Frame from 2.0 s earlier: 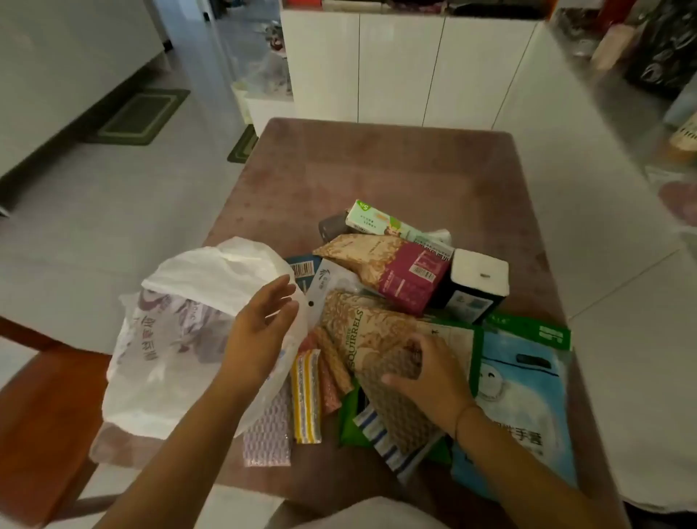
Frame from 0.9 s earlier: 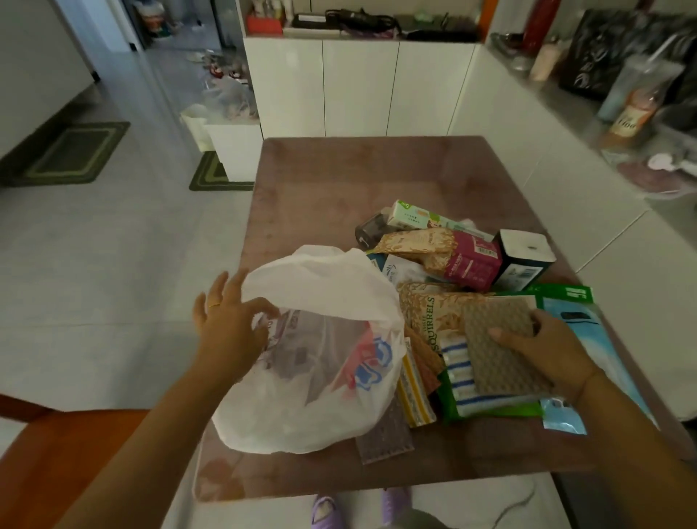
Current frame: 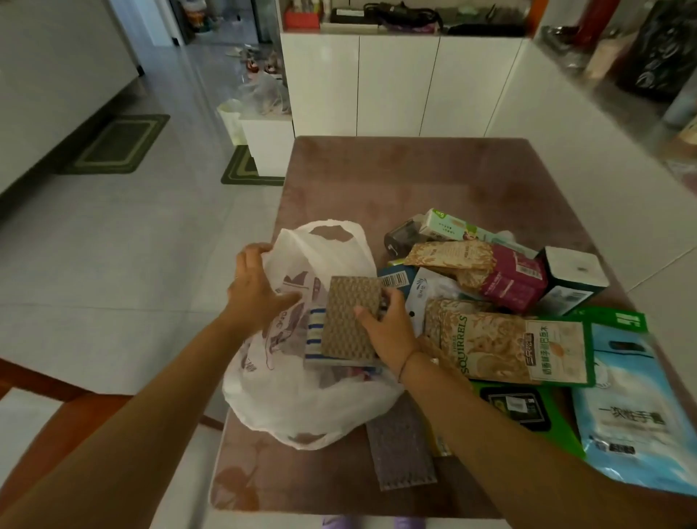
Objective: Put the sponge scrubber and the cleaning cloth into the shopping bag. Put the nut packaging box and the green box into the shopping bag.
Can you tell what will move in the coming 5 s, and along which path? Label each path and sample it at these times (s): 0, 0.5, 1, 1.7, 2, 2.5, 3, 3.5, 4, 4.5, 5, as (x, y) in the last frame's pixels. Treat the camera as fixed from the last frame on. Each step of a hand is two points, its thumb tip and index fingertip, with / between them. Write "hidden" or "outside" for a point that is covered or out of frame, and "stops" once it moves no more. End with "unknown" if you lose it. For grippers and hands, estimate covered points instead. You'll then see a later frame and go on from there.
white plastic shopping bag: (308, 349) (324, 339) (328, 339) (329, 335) (319, 352) (327, 338) (330, 338) (330, 332) (334, 338) stops
brown and blue-striped sponge pair: (346, 322) (355, 364) stops
purple and yellow-striped sponge pair: (406, 445) (406, 445) (404, 431) (468, 350) (332, 309) (334, 315) stops
pink and orange sponge pair: (449, 380) (449, 380) (449, 380) (449, 380) (449, 380) (425, 395) (448, 337) (311, 343) (312, 363) stops
left hand: (303, 294)/(275, 249) (278, 328)/(261, 292) (283, 332)/(266, 299) (277, 318)/(272, 316) (271, 312)/(268, 314) (274, 310)/(271, 317) (276, 315)/(269, 320) (263, 303)/(275, 323) (273, 305)/(278, 317) (279, 304)/(287, 320) (273, 298)/(284, 311)
right hand: (358, 303)/(375, 286) (435, 341)/(439, 331) (386, 437)/(436, 371) (455, 352)/(488, 336) (327, 303)/(358, 282) (405, 361)/(434, 332) (445, 326)/(453, 331) (312, 346)/(323, 320) (386, 333)/(398, 316) (472, 285)/(490, 246) (493, 237)/(486, 241)

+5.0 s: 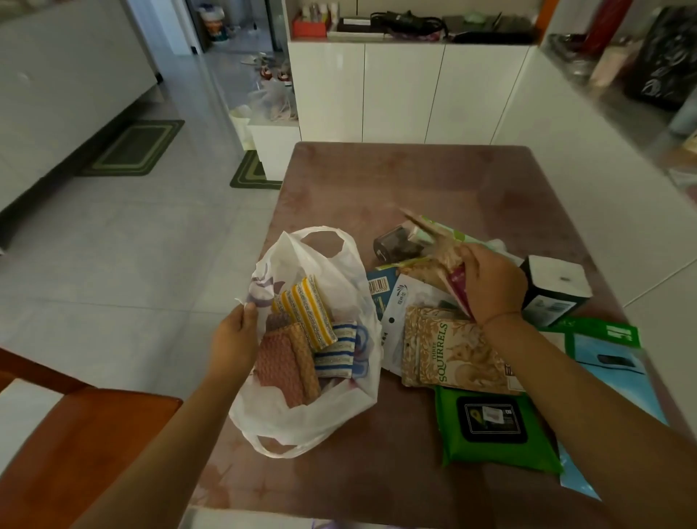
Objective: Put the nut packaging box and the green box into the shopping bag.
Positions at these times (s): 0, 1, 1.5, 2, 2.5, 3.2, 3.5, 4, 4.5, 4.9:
white plastic shopping bag: (309, 344) (296, 346) (299, 351) (303, 348) (301, 350) (298, 342) (298, 347) (297, 339) (289, 333) (289, 333)
magenta and tan nut package: (452, 267) (269, 352) (261, 370) stops
green and tan nut package: (463, 351) (463, 351) (463, 351) (475, 354) (477, 352) (285, 362) (262, 315) (268, 295) (263, 290) (261, 292)
left hand: (249, 299)/(262, 313) (232, 293)/(254, 303) (224, 299)/(248, 311) (233, 301)/(249, 306) (230, 300)/(246, 303) (219, 295)/(242, 302) (219, 297)/(240, 301) (224, 290)/(241, 294) (222, 286)/(243, 289) (234, 292)/(249, 296)
right hand: (469, 245)/(465, 249) (317, 345)/(314, 358) (346, 294)/(354, 305) (429, 318)/(445, 297) (474, 311)/(481, 325) (315, 310)/(316, 316) (310, 280)/(315, 284) (289, 312)/(318, 296) (294, 294)/(297, 281) (280, 311)/(282, 290)

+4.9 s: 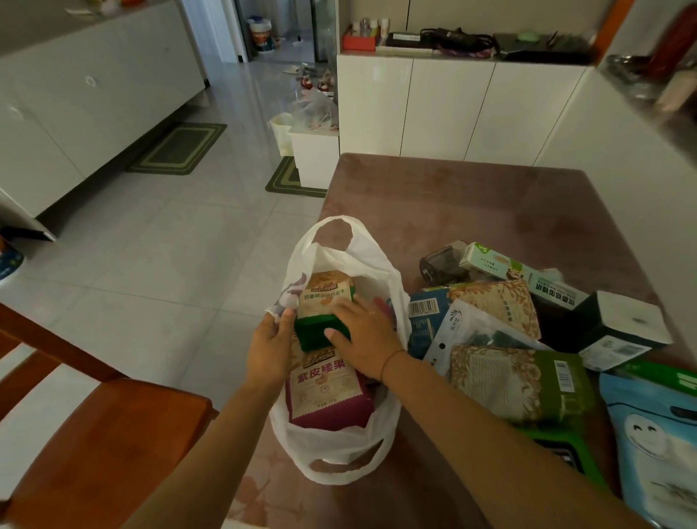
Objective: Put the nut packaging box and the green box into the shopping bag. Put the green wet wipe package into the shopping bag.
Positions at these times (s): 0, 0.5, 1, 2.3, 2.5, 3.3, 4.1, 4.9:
white plastic shopping bag: (340, 351) (346, 357) (343, 352) (346, 354) (345, 351) (362, 350) (335, 348) (355, 355)
green and tan nut package: (325, 311) (359, 336) stops
green wet wipe pack: (564, 453) (564, 453) (570, 493) (337, 338) (340, 335) (405, 361) (396, 359) (431, 419)
left hand: (289, 305)/(301, 310) (297, 314)/(300, 317) (305, 310)/(305, 317) (312, 318)/(264, 286) (337, 336)/(325, 311) (415, 347)/(363, 305) (395, 364)/(368, 357) (300, 312)/(307, 332)
right hand: (329, 327)/(330, 304) (468, 418)/(467, 370) (526, 500)/(512, 414) (409, 326)/(414, 331) (420, 321)/(416, 331) (430, 296)/(416, 298) (423, 300)/(409, 302) (427, 321)/(416, 323)

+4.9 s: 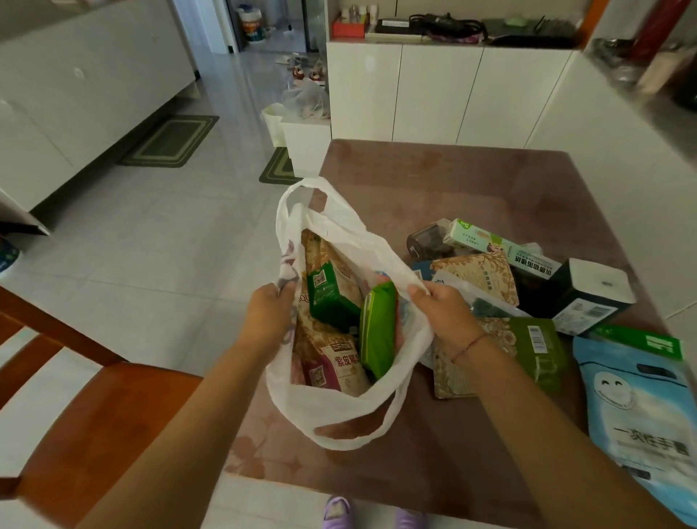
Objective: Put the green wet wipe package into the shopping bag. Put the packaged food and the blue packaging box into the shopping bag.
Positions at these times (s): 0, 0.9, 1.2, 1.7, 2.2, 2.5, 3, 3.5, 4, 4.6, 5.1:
white plastic shopping bag: (343, 319) (363, 340) (364, 342) (360, 339) (355, 345) (357, 343) (354, 343) (359, 336) (365, 333) (363, 333) (355, 343)
olive and tan food pouch: (506, 353) (496, 360) (501, 379) (494, 289) (368, 315) (384, 307) (387, 325) (380, 323) (385, 329) stops
white pouch with green contents: (477, 302) (477, 302) (477, 302) (477, 302) (477, 302) (477, 302) (477, 302) (477, 302) (477, 353) (491, 340) (382, 296)
left hand: (291, 280)/(297, 299) (295, 291)/(312, 313) (296, 293)/(312, 314) (275, 282)/(295, 301) (272, 282)/(292, 304) (276, 285)/(296, 307) (276, 286)/(301, 305) (280, 286)/(299, 303) (285, 287)/(306, 303) (282, 285)/(298, 302) (265, 281)/(287, 304)
right hand: (409, 286)/(400, 290) (459, 357)/(471, 311) (468, 361)/(480, 328) (501, 261)/(510, 267) (377, 268)/(370, 269) (389, 257)/(383, 258) (369, 328)/(382, 294) (382, 332)/(379, 322) (470, 292)/(482, 284) (482, 323)/(486, 321) (397, 258)/(394, 268)

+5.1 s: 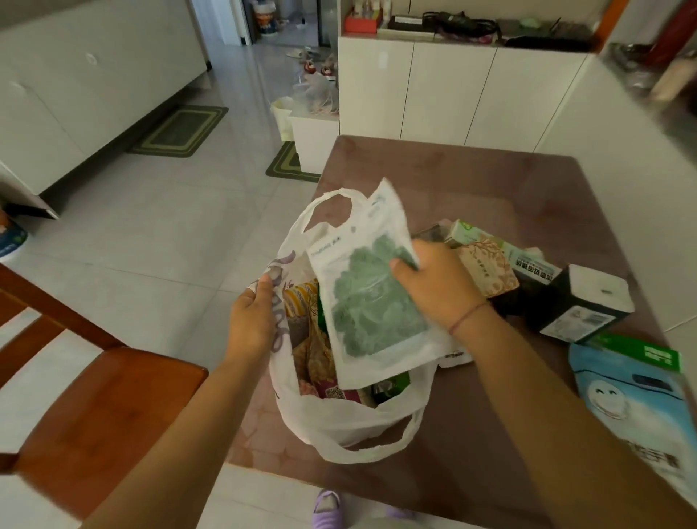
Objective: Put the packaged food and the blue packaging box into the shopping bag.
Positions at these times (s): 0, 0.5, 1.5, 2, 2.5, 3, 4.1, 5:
white plastic shopping bag: (348, 338) (350, 327) (359, 327) (360, 326) (356, 325) (360, 326) (348, 326) (356, 327)
white pouch with green contents: (376, 292) (366, 351) (371, 324) stops
blue and tan nut package: (485, 268) (485, 268) (469, 274) (456, 259) (447, 253) (501, 182) (310, 306) (322, 301)
left hand: (263, 272)/(284, 296) (265, 271)/(286, 294) (277, 275)/(299, 296) (273, 268)/(292, 284) (264, 270)/(287, 286) (265, 266)/(289, 281) (253, 269)/(274, 291) (272, 271)/(292, 293)
right hand: (394, 256)/(391, 266) (364, 299)/(365, 292) (459, 286)/(463, 307) (441, 280)/(439, 290) (422, 263)/(432, 277) (495, 188)/(505, 186) (314, 273)/(340, 263) (409, 263)/(403, 254)

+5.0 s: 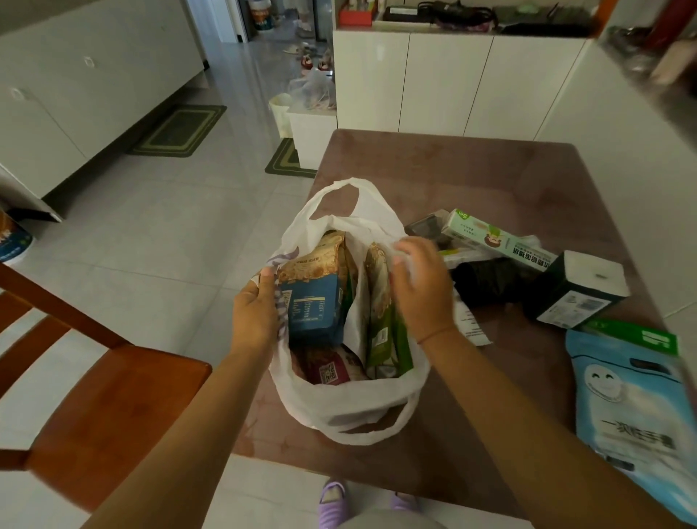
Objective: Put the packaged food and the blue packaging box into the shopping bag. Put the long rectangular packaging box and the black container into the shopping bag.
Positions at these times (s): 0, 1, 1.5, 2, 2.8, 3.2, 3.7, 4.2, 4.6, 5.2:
white plastic shopping bag: (348, 316) (353, 314) (349, 317) (355, 315) (360, 313) (363, 311) (360, 313) (349, 324) stops
small white printed packet: (468, 323) (464, 289) (375, 286) (371, 280) (373, 296) (373, 296) (373, 296) hidden hidden hidden
long green and white box: (501, 241) (501, 241) (501, 241) (501, 241) (500, 239) (496, 241) (486, 130) (376, 305) stops
left hand: (264, 263)/(285, 285) (256, 261)/(277, 277) (253, 260)/(273, 276) (258, 259)/(277, 274) (264, 257)/(282, 276) (264, 257)/(284, 276) (263, 258)/(284, 276) (262, 258)/(283, 274) (267, 256)/(286, 271) (409, 296)/(386, 240)
right hand: (399, 252)/(394, 243) (460, 288)/(474, 285) (378, 273)/(389, 265) (366, 300)/(360, 266) (464, 257)/(485, 229) (491, 249)/(501, 248) (469, 117)/(483, 120) (363, 269)/(373, 265) (349, 288)/(384, 260) (375, 230)/(383, 235)

